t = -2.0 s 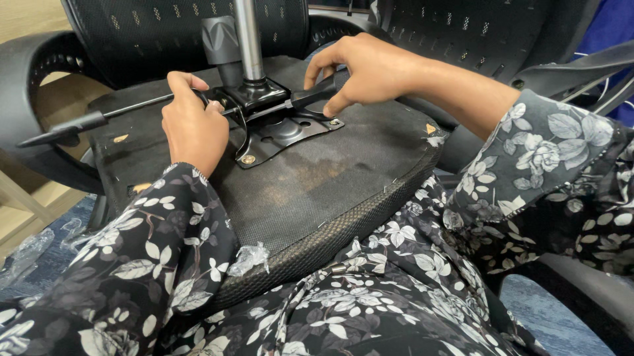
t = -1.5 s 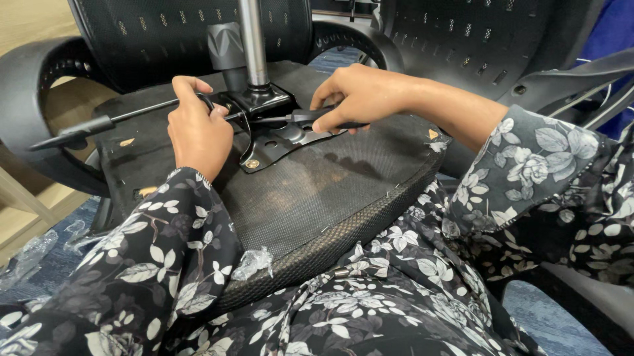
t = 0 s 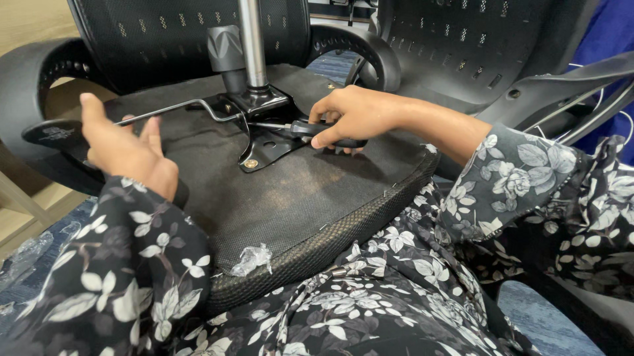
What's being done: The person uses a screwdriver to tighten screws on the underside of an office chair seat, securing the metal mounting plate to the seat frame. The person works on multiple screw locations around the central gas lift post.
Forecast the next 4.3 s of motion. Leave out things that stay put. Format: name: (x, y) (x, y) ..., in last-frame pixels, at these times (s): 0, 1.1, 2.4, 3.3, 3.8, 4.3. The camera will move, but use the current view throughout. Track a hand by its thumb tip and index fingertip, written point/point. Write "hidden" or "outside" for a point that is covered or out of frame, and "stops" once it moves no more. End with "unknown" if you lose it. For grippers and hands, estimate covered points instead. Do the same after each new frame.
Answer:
left hand: (80, 96)/(108, 113) (79, 125)/(98, 124) (80, 143)/(100, 134) (77, 141)/(101, 131) (69, 119)/(109, 135) (212, 105)/(213, 104)
right hand: (317, 145)/(317, 134) (318, 148)/(316, 139) (316, 148)/(315, 134) (315, 151)/(313, 133) (317, 151)/(314, 130) (334, 135)/(329, 126)

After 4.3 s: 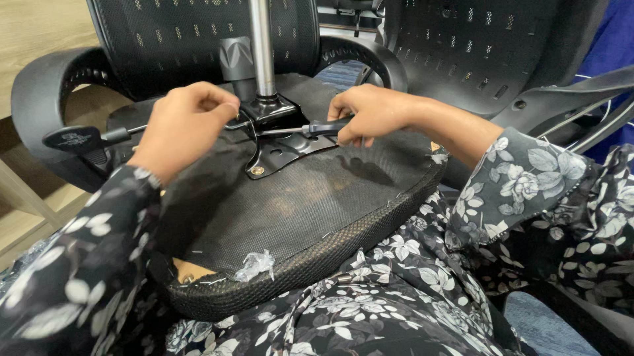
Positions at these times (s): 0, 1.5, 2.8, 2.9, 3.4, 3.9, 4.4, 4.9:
black-handled screwdriver: (319, 129) (315, 79) (324, 112) (323, 112) (325, 125) (312, 93) (319, 103) (323, 140)
left hand: (225, 110)/(226, 108) (277, 138)/(280, 107) (281, 125)/(291, 108) (289, 131)/(292, 117) (294, 130)/(294, 125) (269, 132)/(286, 112) (274, 127)/(281, 117) (283, 139)/(284, 130)
right hand: (344, 141)/(339, 132) (329, 52)/(338, 53) (363, 72)/(367, 67) (366, 65)/(369, 64) (332, 110)/(330, 116) (343, 66)/(338, 68) (365, 96)/(348, 74) (324, 104)/(315, 112)

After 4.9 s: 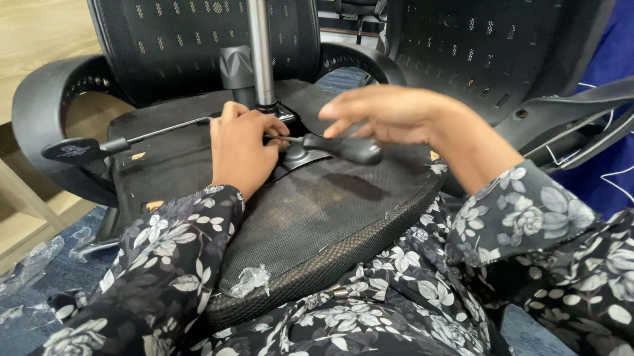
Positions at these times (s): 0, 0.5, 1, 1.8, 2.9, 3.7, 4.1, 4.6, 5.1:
black-handled screwdriver: (324, 144) (325, 105) (320, 102) (332, 110) (336, 99) (333, 97) stops
left hand: (284, 143)/(285, 134) (282, 132)/(276, 124) (260, 137)/(254, 95) (253, 131)/(250, 95) (278, 138)/(289, 124) (290, 143)/(295, 129) (285, 134)/(298, 127) (286, 140)/(295, 129) (291, 143)/(297, 133)
right hand: (325, 109)/(316, 116) (349, 82)/(346, 89) (353, 88)/(343, 71) (365, 88)/(365, 88) (371, 67)/(372, 66) (368, 49)/(375, 52) (373, 57)/(374, 34) (369, 43)/(369, 35) (368, 42)/(372, 35)

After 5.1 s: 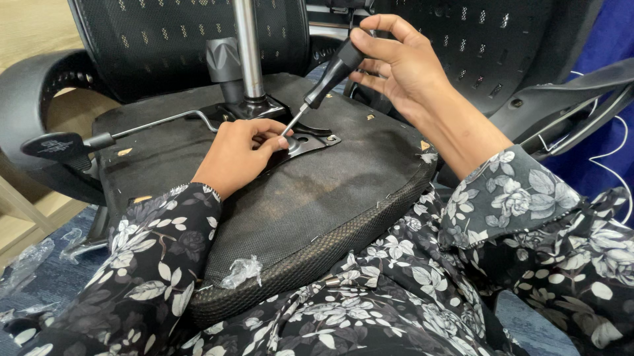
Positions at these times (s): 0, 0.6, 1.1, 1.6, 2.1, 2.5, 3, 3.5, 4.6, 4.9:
black-handled screwdriver: (320, 91) (318, 91) (321, 95) (324, 96) (329, 100) (324, 92) (323, 95) (332, 102) (326, 97) (332, 98)
right hand: (359, 36)/(362, 30) (354, 40)/(353, 34) (368, 58)/(363, 32) (363, 44)/(361, 41) (360, 44)/(363, 45) (361, 42)/(362, 39) (361, 45)/(352, 39) (367, 59)/(366, 55) (363, 46)/(365, 53) (370, 52)/(368, 53)

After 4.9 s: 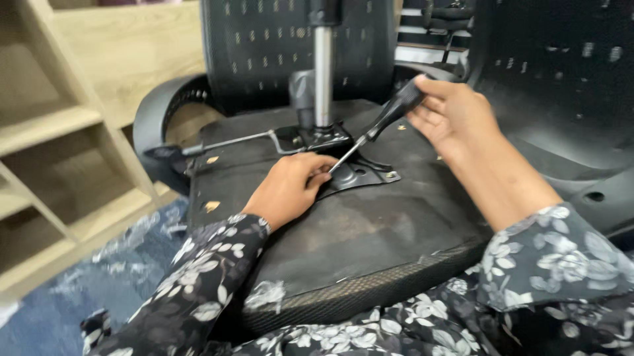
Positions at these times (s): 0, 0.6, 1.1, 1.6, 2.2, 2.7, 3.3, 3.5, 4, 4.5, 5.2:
black-handled screwdriver: (379, 126) (376, 123) (375, 124) (381, 127) (378, 126) (372, 123) (372, 125) (372, 127) (374, 126) (378, 132) (387, 142)
left hand: (327, 177)/(334, 160) (322, 176)/(329, 162) (306, 174)/(328, 149) (298, 175)/(326, 147) (301, 176)/(327, 159) (304, 175)/(327, 162) (300, 177)/(326, 163) (300, 177)/(325, 162) (300, 177)/(325, 162) (303, 180)/(326, 166) (293, 178)/(327, 166)
right hand: (422, 79)/(423, 78) (408, 88)/(415, 80) (418, 90)/(423, 66) (432, 102)/(430, 66) (415, 85)/(414, 73) (410, 91)/(420, 68) (412, 86)/(410, 61) (408, 79)/(409, 65) (415, 76)/(417, 67) (409, 85)/(423, 84) (426, 98)/(425, 96)

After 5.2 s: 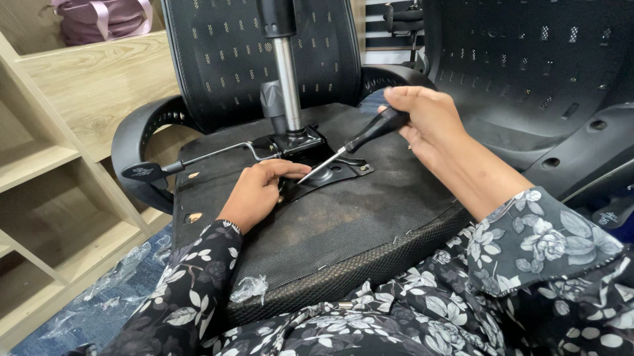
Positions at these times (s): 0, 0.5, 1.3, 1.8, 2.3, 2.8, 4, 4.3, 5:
black-handled screwdriver: (362, 139) (354, 130) (349, 124) (347, 125) (343, 123) (350, 128) (319, 121) (309, 122) (313, 123)
left hand: (274, 182)/(306, 168) (276, 178)/(305, 164) (276, 178)/(305, 163) (273, 180)/(303, 166) (271, 181)/(302, 168) (278, 184)/(299, 170) (296, 181)/(297, 171) stops
right hand: (392, 94)/(392, 93) (373, 91)/(379, 88) (380, 83)/(377, 70) (382, 76)/(390, 61) (384, 87)/(373, 62) (379, 95)/(384, 62) (334, 92)/(334, 45) (314, 80)/(322, 45) (337, 74)/(332, 51)

